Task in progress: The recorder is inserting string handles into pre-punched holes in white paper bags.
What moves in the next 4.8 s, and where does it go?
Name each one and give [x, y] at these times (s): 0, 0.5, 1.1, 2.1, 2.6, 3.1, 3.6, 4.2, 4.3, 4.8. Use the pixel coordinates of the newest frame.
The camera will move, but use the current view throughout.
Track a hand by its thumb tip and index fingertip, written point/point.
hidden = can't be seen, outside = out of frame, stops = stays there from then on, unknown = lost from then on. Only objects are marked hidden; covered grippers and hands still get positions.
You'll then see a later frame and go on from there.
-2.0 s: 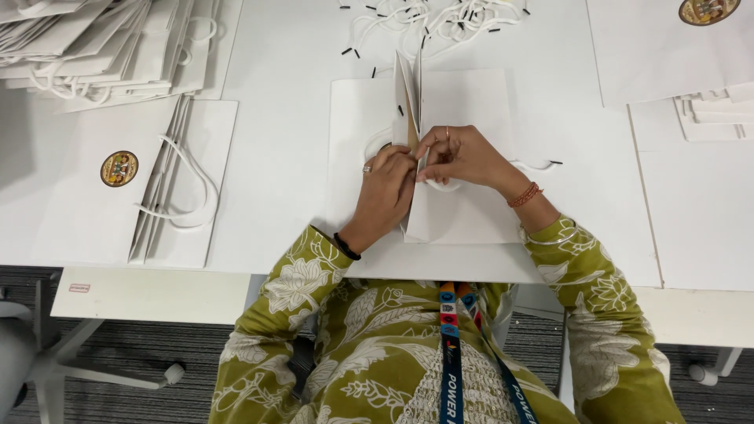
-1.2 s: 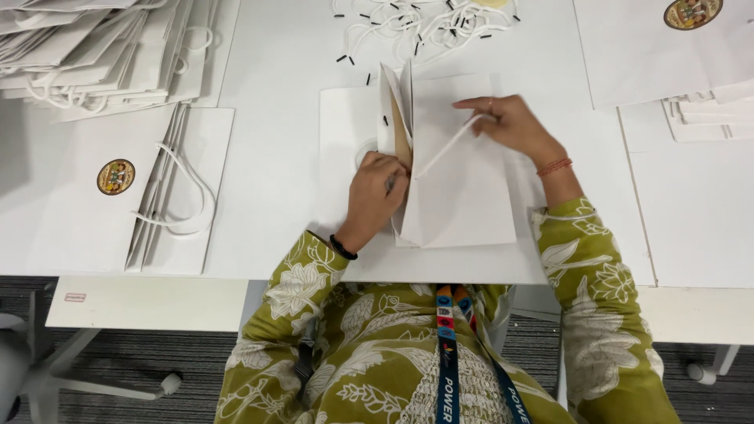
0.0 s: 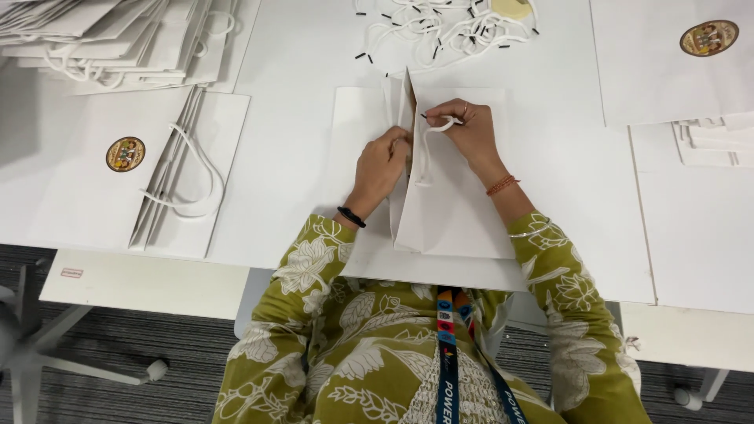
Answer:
white cord handle with black tips: [426, 139] [425, 134] [426, 135] [427, 140] [434, 136] [451, 133] [486, 108] [507, 106] [489, 113] [514, 100]
white cord handle with black tips: hidden [359, 159] [361, 160] [363, 158] [363, 159] [368, 156] [367, 157] [416, 174] [411, 183] [478, 122]
left hand: [401, 141]/[410, 138] [404, 134]/[413, 103] [408, 124]/[412, 110] [414, 122]/[414, 123] [422, 123]/[423, 120] [429, 130]/[429, 128] [426, 119]/[431, 120] [439, 135]/[423, 149] [445, 162]/[428, 159] [477, 186]/[477, 130]
right hand: [430, 122]/[427, 114] [430, 114]/[430, 107] [425, 114]/[423, 108] [436, 121]/[415, 99] [443, 123]/[427, 106] [462, 130]/[450, 119] [481, 105]/[477, 96] [509, 73]/[465, 80] [475, 96]/[452, 100] [514, 120]/[495, 94]

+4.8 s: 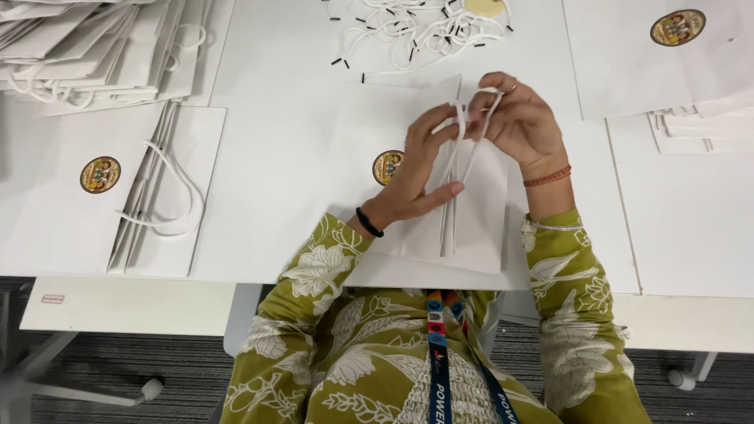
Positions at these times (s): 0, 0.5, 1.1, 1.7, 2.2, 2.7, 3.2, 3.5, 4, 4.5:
white paper bag with round logo: [418, 173] [421, 173] [419, 169] [350, 135] [378, 56] [319, 70] [4, 153] [124, 191] [134, 190] [114, 205]
white cord handle with black tips: [496, 97] [492, 120] [579, 85] [462, 139] [512, 98] [422, 126] [191, 154] [218, 192] [228, 169] [202, 157]
white cord handle with black tips: [461, 120] [481, 127] [580, 88] [462, 150] [504, 108] [417, 138] [189, 170] [217, 211] [209, 199] [192, 183]
left hand: [463, 183]/[461, 128] [465, 190]/[467, 160] [469, 187]/[459, 183] [424, 160]/[408, 161] [410, 159]/[402, 185] [302, 149]/[268, 127] [13, 280]/outside [60, 267]/[16, 265] [77, 260]/[53, 256] [77, 274]/[40, 286]
right hand: [497, 116]/[477, 91] [517, 100]/[459, 90] [658, 60]/[615, 41] [447, 143]/[462, 149] [514, 72]/[506, 94] [420, 131]/[426, 143] [394, 165]/[381, 168] [392, 160]/[380, 163] stops

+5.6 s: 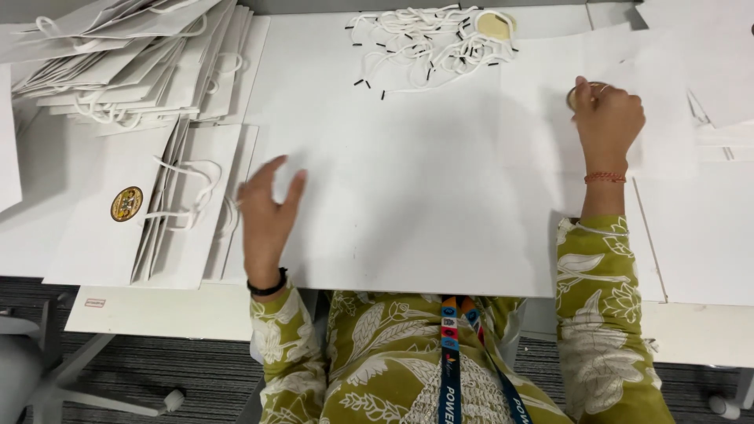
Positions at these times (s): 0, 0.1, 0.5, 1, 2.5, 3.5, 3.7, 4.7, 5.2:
white paper bag with round logo: [595, 106] [551, 128] [510, 137] [439, 185] [402, 175] [393, 168] [393, 169] [429, 190] [433, 192]
white cord handle with black tips: [424, 88] [424, 88] [424, 88] [409, 85] [518, 74] [438, 126] [437, 132] [460, 139] [464, 143]
white cord handle with black tips: hidden hidden hidden hidden [544, 78] [557, 121] stops
left hand: [305, 174]/[283, 158] [356, 184]/[333, 165] [396, 120]/[384, 96] [395, 83]/[397, 77] [513, 65]/[513, 79] [436, 135]/[429, 125] [436, 152]/[419, 146] [442, 154]/[448, 142] [447, 150]/[448, 150]
right hand: [574, 85]/[581, 100] [583, 91]/[599, 96] [515, 123]/[554, 99] [445, 164]/[474, 132] [548, 81]/[534, 82] [456, 150]/[447, 142] [458, 142]/[444, 135] [451, 147]/[467, 138] [456, 152]/[451, 117]

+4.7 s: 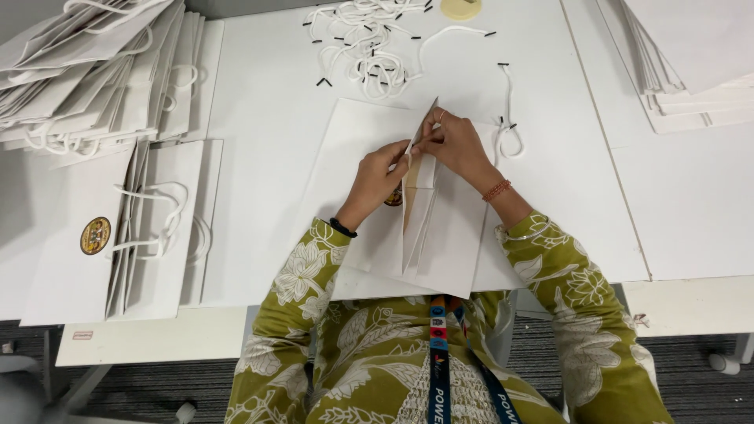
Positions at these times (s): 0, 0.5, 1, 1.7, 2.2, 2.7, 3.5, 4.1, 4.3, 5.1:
white paper bag with round logo: [395, 198] [398, 201] [406, 200] [386, 203] [397, 192] [397, 187] [390, 184] [382, 182] [381, 181] [370, 179]
white cord handle with black tips: [406, 153] [410, 157] [382, 130] [338, 174] [389, 160] [391, 156] [373, 155] [365, 153] stops
white cord handle with black tips: [509, 124] [509, 124] [509, 124] [509, 124] [509, 124] [509, 124] [509, 124] [509, 124] [509, 124] [486, 123]
left hand: [406, 157]/[412, 143] [411, 152]/[413, 151] [340, 124]/[351, 122] [294, 126]/[302, 129] [393, 191]/[396, 189] [407, 202]/[408, 195] [407, 201]/[409, 195] [404, 201]/[405, 192] [407, 201]/[409, 191] [415, 174]/[387, 148]
right hand: [416, 148]/[430, 137] [420, 154]/[410, 118] [431, 161]/[422, 145] [428, 162]/[413, 138] [421, 157]/[424, 144] [426, 151]/[427, 137] [411, 181]/[415, 150] [413, 203]/[414, 208] [418, 203]/[419, 205] [444, 132]/[453, 130]

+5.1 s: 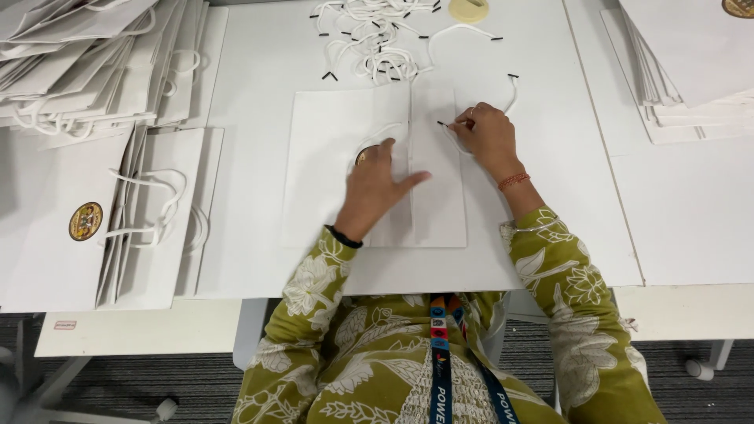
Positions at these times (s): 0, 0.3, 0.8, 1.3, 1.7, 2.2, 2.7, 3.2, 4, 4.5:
white paper bag with round logo: [377, 168] [373, 164] [395, 153] [394, 156] [396, 158] [397, 158] [399, 160] [402, 158] [411, 179] [412, 177]
white cord handle with black tips: [501, 115] [496, 116] [464, 130] [461, 138] [462, 139] [458, 141] [448, 139] [460, 121] [415, 141] [429, 131]
left hand: [420, 166]/[393, 139] [403, 185]/[395, 134] [377, 163]/[396, 138] [390, 172]/[391, 168] [391, 176]/[394, 167] [395, 173]/[393, 175] [391, 173]/[399, 165] [385, 169]/[392, 113] [398, 159]/[399, 144] [391, 150]/[394, 145]
right hand: [450, 126]/[459, 125] [443, 131]/[441, 127] [410, 164]/[412, 162] [408, 175]/[412, 172] [406, 175]/[408, 173] [404, 180]/[397, 163] [438, 148]/[433, 131] [500, 79]/[497, 78] [433, 124]/[433, 109] [441, 101]/[439, 104]

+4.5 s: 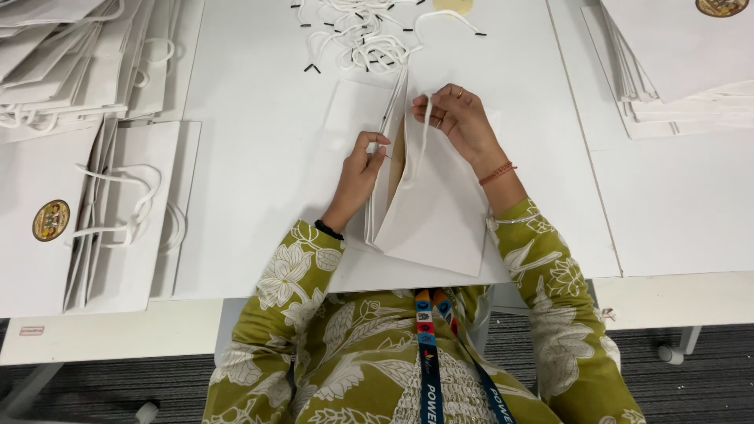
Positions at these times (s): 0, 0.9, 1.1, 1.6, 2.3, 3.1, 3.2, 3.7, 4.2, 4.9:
white paper bag with round logo: [403, 175] [408, 174] [411, 177] [412, 180] [413, 179] [423, 177] [423, 180] [417, 179] [404, 179] [383, 135]
white cord handle with black tips: hidden hidden hidden hidden hidden [391, 168] [386, 166] [420, 140] [517, 80] [468, 130]
white cord handle with black tips: [425, 130] [464, 162] [447, 172] [444, 174] [436, 181] [496, 117] [503, 111] [446, 129] [522, 97] [472, 143]
left hand: [382, 148]/[385, 143] [397, 159]/[406, 141] [405, 129]/[406, 123] [407, 124]/[408, 114] [406, 127]/[404, 125] [402, 111]/[397, 110] [396, 113]/[392, 112] [420, 116]/[431, 105] [470, 191]/[454, 174] [438, 159]/[426, 157]
right hand: [432, 99]/[430, 102] [445, 110]/[441, 104] [423, 122]/[422, 120] [427, 117]/[423, 113] [427, 127]/[411, 111] [494, 89]/[486, 75] [509, 90]/[499, 65] [489, 130]/[436, 89] [576, 99]/[531, 47] [460, 123]/[470, 131]

